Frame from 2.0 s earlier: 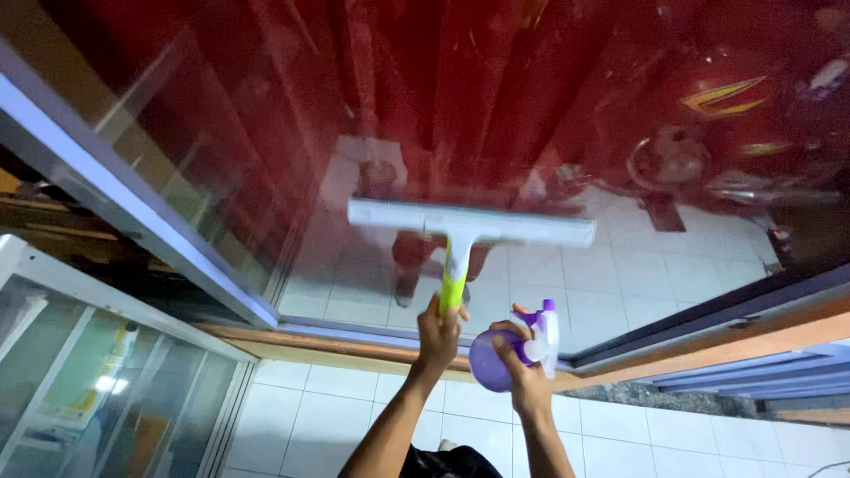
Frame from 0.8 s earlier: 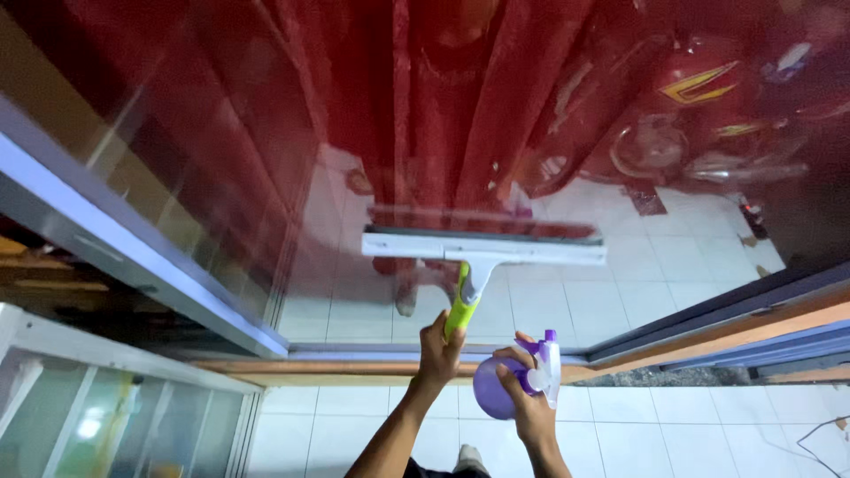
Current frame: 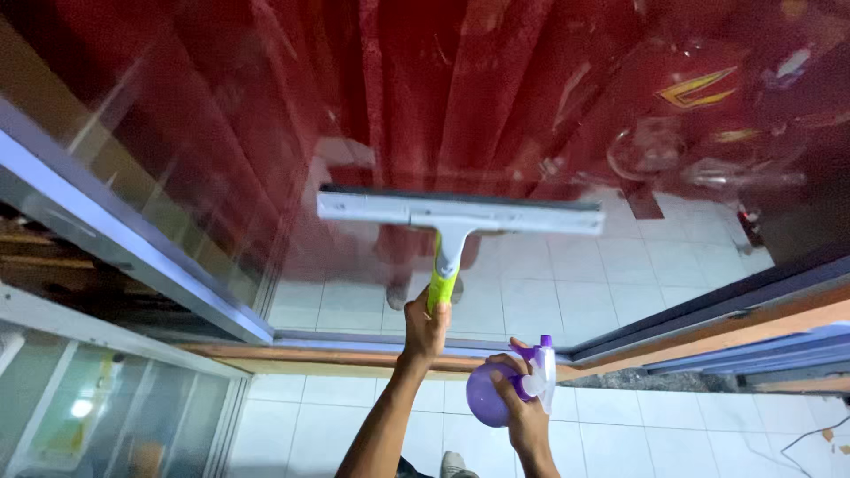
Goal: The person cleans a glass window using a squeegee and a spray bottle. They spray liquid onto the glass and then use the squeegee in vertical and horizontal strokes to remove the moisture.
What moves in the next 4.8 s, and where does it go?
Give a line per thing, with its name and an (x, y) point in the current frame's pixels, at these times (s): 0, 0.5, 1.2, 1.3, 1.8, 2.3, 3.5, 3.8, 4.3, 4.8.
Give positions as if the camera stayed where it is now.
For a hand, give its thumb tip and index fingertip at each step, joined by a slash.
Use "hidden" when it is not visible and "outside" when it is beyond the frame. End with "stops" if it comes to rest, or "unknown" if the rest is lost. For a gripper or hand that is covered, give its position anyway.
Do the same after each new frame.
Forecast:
white squeegee with green handle: (453, 231) (458, 206) (527, 224) (548, 175) (508, 263) (458, 276) (458, 288) (476, 301) (528, 247) (664, 142)
left hand: (442, 306)/(449, 304) (451, 283)/(454, 290) (508, 300)/(501, 297) (523, 282)/(516, 270) (479, 331)/(477, 332) (459, 344)/(465, 345) (439, 343)/(436, 335) (446, 356)/(443, 354) (485, 318)/(475, 305) (584, 268)/(571, 258)
right hand: (496, 378)/(495, 362) (529, 381)/(530, 358) (536, 385)/(549, 351) (534, 384)/(552, 349) (530, 373)/(532, 354) (509, 382)/(523, 347) (466, 386)/(486, 354) (470, 395)/(492, 364) (522, 406)/(538, 371) (574, 408)/(582, 371)

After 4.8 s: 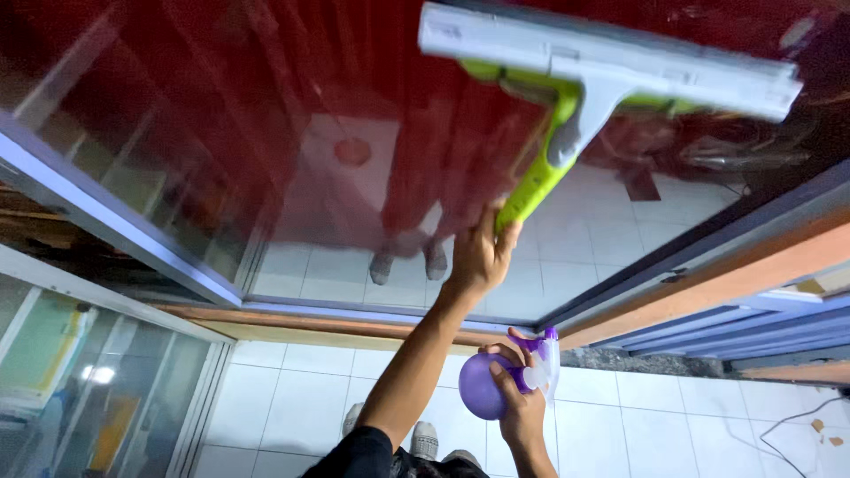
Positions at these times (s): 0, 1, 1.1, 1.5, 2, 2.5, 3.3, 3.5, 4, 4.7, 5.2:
white squeegee with green handle: (594, 97) (541, 256) (504, 268) (468, 155) (292, 167) (341, 249) (406, 194) (400, 125) (445, 211) (425, 192) (447, 233)
left hand: (512, 229)/(504, 220) (505, 319)/(497, 317) (477, 326)/(471, 326) (435, 252)/(432, 253) (328, 248)/(340, 258) (332, 308)/(340, 316) (371, 268)/(373, 273) (394, 230)/(399, 238) (435, 279)/(435, 272) (431, 261)/(433, 259) (442, 288)/(442, 290)
right hand: (494, 369)/(511, 334) (532, 369)/(544, 336) (516, 371)/(532, 329) (464, 360)/(480, 321) (424, 340)/(441, 302) (380, 336)/(402, 304) (415, 344)/(438, 314) (432, 352)/(454, 323) (478, 345)/(496, 309) (492, 281)/(496, 253) (489, 315)/(496, 285)

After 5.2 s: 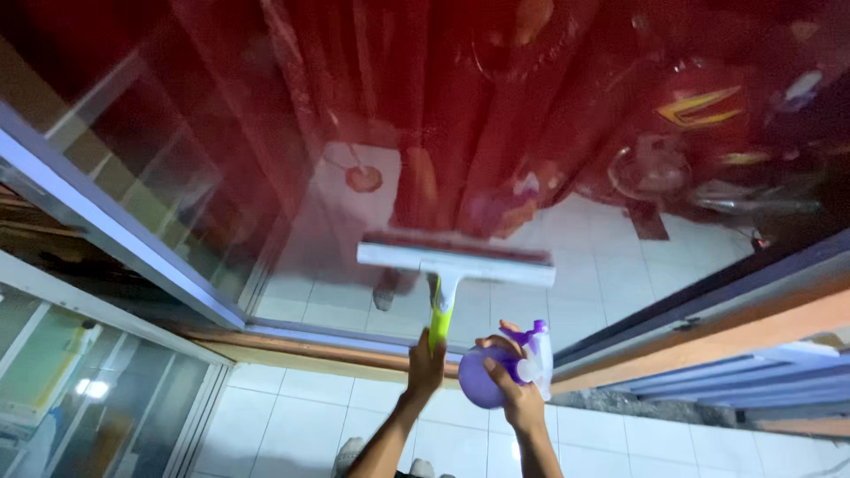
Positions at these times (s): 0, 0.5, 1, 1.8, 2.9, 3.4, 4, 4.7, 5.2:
white squeegee with green handle: (449, 279) (443, 295) (340, 222) (323, 258) (500, 215) (568, 245) (516, 274) (349, 203) (252, 295)
left hand: (442, 333)/(442, 335) (424, 350)/(423, 349) (340, 297)/(347, 293) (316, 321)/(329, 324) (487, 311)/(489, 302) (537, 327)/(525, 325) (491, 344)/(486, 342) (330, 291)/(345, 292) (236, 339)/(258, 346)
right hand: (488, 366)/(495, 335) (486, 381)/(507, 344) (424, 369)/(449, 327) (396, 402)/(423, 370) (502, 420)/(524, 384) (530, 422)/(545, 383) (516, 414)/(529, 372) (407, 378)/(429, 342) (311, 374)/(349, 345)

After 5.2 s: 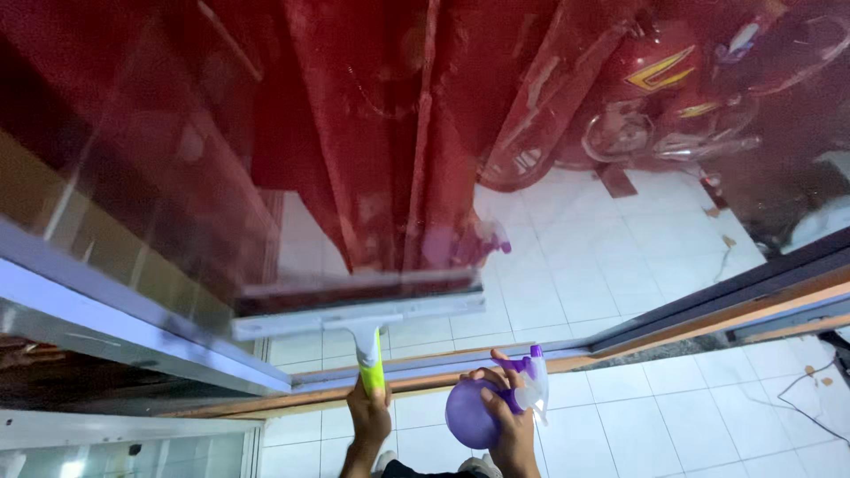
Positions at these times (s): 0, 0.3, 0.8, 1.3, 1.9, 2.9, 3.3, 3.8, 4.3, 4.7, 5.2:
white squeegee with green handle: (365, 332) (316, 305) (392, 266) (522, 258) (547, 275) (647, 182) (619, 251) (549, 297) (678, 192) (630, 257) (580, 318)
left hand: (373, 381)/(384, 381) (341, 375)/(362, 372) (421, 349)/(433, 340) (541, 337)/(539, 324) (565, 339)/(553, 329) (630, 265)/(612, 261) (607, 316)/(593, 316) (564, 350)/(559, 350) (646, 279)/(628, 275) (615, 320)/(603, 317) (578, 367)/(567, 366)
right hand: (486, 393)/(496, 354) (471, 403)/(486, 366) (515, 396)/(523, 360) (607, 380)/(601, 346) (636, 381)/(625, 349) (678, 372)/(662, 335) (671, 363)/(660, 326) (658, 359)/(652, 322) (660, 369)/(652, 333) (682, 363)/(673, 327) (672, 364)/(662, 331)

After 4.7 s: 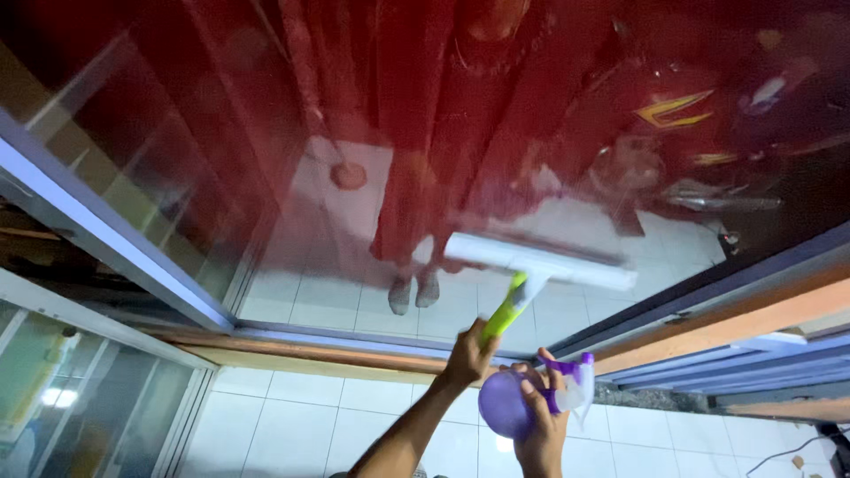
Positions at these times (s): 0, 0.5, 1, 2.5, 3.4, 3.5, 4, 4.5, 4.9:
white squeegee with green handle: (530, 279) (481, 333) (429, 288) (444, 293) (400, 281) (406, 222) (451, 305) (612, 187) (490, 297)
left hand: (498, 338)/(492, 333) (463, 380)/(457, 378) (423, 333)/(428, 335) (437, 333)/(435, 323) (386, 331)/(385, 334) (385, 293)/(383, 297) (429, 350)/(420, 348) (535, 273)/(511, 262) (475, 349)/(462, 350)
right hand: (527, 389)/(540, 354) (522, 389)/(534, 357) (512, 395)/(522, 359) (493, 399)/(503, 364) (446, 389)/(462, 356) (433, 389)/(452, 355) (459, 401)/(479, 368) (508, 400)/(524, 365) (512, 404)/(521, 368)

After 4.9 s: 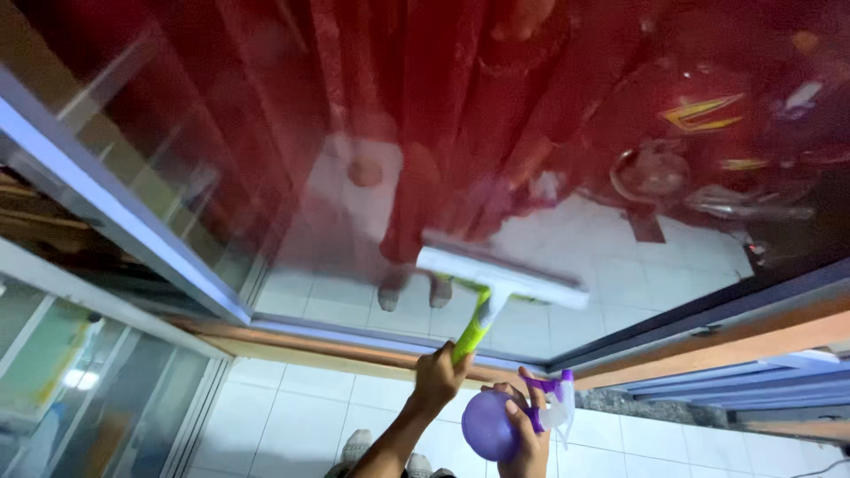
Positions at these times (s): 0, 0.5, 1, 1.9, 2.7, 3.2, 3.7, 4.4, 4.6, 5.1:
white squeegee with green handle: (494, 295) (458, 264) (260, 196) (382, 249) (473, 258) (421, 277) (420, 282) (464, 258) (444, 287) (487, 250)
left hand: (475, 346)/(463, 346) (449, 315)/(441, 308) (320, 272)/(352, 276) (384, 296)/(388, 298) (438, 307)/(440, 299) (409, 318)/(416, 319) (413, 330)/(412, 331) (433, 317)/(430, 311) (427, 340)/(425, 341) (451, 309)/(447, 305)
right hand: (510, 405)/(522, 368) (508, 399)/(519, 362) (488, 395)/(497, 357) (447, 388)/(463, 354) (459, 392)/(480, 360) (480, 395)/(500, 360) (472, 390)/(485, 355) (467, 394)/(486, 360) (474, 394)/(491, 360) (490, 405)/(507, 371)

